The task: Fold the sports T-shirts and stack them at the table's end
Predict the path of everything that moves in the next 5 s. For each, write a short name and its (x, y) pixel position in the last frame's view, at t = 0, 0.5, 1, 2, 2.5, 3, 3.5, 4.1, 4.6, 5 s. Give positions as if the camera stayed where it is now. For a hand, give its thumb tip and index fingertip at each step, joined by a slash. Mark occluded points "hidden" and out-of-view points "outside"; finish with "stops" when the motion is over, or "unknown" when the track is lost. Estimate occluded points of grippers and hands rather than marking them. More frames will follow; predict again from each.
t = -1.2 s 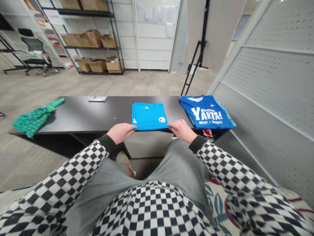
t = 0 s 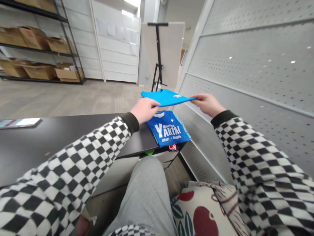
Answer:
light blue sports T-shirt: (166, 98) (164, 126) (130, 130) stops
green Suzhou Marathon T-shirt: outside outside outside outside outside outside (59, 147) (124, 161) (67, 223) (72, 183)
left hand: (158, 109)/(159, 109) (160, 143)/(163, 143) (154, 170)/(157, 169) outside outside (68, 158)/(76, 145) (62, 157)/(64, 150) (90, 173)/(93, 189) (63, 159)/(77, 159) (33, 157)/(64, 153)
right hand: (190, 101)/(189, 100) (191, 135)/(187, 133) (189, 152)/(184, 145) (105, 209)/(102, 216) unknown

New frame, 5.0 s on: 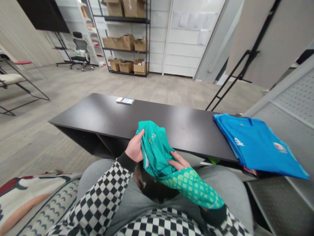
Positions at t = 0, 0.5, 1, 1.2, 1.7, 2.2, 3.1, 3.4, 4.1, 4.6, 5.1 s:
green Suzhou Marathon T-shirt: (161, 157) (181, 157) (158, 154) (161, 143) (190, 164) (199, 170) (199, 157) (177, 139) (166, 134) stops
left hand: (146, 128)/(157, 131) (140, 126)/(144, 132) (128, 120)/(137, 116) (146, 129)/(145, 119) (141, 136)/(141, 144) (143, 142)/(142, 135) (122, 132)/(122, 133) (147, 107)/(144, 103) (150, 118)/(146, 111) (150, 117)/(146, 109) (165, 115)/(161, 110)
right hand: (166, 174)/(167, 162) (190, 172)/(185, 157) (174, 187)/(171, 180) (167, 190)/(163, 182) (198, 148)/(193, 153) (233, 139)/(230, 148) (252, 147)/(244, 149) (203, 110)/(206, 107) (182, 123)/(188, 118) (181, 121)/(187, 116) unknown

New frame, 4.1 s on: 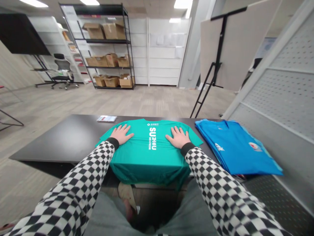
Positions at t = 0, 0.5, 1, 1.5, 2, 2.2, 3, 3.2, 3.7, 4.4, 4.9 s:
left hand: (133, 134)/(130, 126) (134, 132)/(130, 125) (149, 129)/(145, 123) (143, 129)/(139, 123) stops

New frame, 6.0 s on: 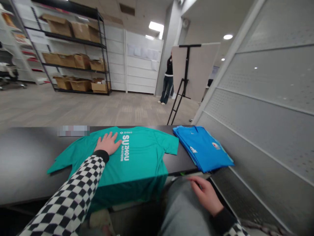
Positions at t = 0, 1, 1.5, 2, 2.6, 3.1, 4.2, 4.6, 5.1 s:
green Suzhou Marathon T-shirt: (127, 164) (127, 164) (120, 161) (125, 162) stops
left hand: (121, 140)/(116, 134) (91, 168)/(92, 160) (86, 166)/(87, 159) (65, 159)/(67, 155) (65, 147)/(66, 146) (48, 149)/(43, 145) (82, 152)/(77, 144) (82, 152)/(77, 144) (87, 146)/(83, 139)

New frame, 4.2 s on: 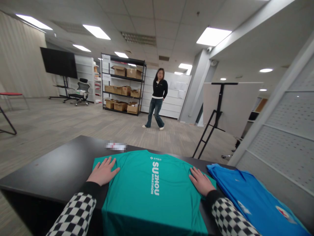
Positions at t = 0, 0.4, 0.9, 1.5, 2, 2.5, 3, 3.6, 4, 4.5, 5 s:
left hand: (118, 168)/(115, 159) (118, 168)/(115, 159) (123, 164)/(120, 156) (124, 162)/(120, 153) outside/(179, 230) outside (166, 211)/(167, 205) (165, 211)/(166, 204) (166, 212)/(167, 205) (164, 210)/(165, 203) (146, 193)/(146, 187)
right hand: (190, 176)/(190, 170) (190, 175)/(190, 169) (188, 175)/(190, 168) (191, 172)/(191, 166) (206, 175)/(204, 176) (204, 184)/(208, 190) (208, 221)/(211, 224) (203, 223)/(204, 223) (211, 224)/(214, 231) (208, 234)/(201, 226) (209, 223)/(202, 217)

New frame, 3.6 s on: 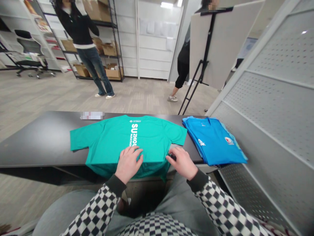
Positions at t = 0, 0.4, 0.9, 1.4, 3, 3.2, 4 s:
left hand: (141, 155)/(143, 151) (141, 155)/(143, 151) (140, 155)/(141, 150) (124, 147)/(125, 143) (113, 140)/(108, 132) stops
right hand: (169, 156)/(171, 156) (174, 155)/(176, 159) (171, 161)/(168, 158) (173, 155)/(170, 153) (166, 149)/(162, 140) (163, 146)/(164, 136) unknown

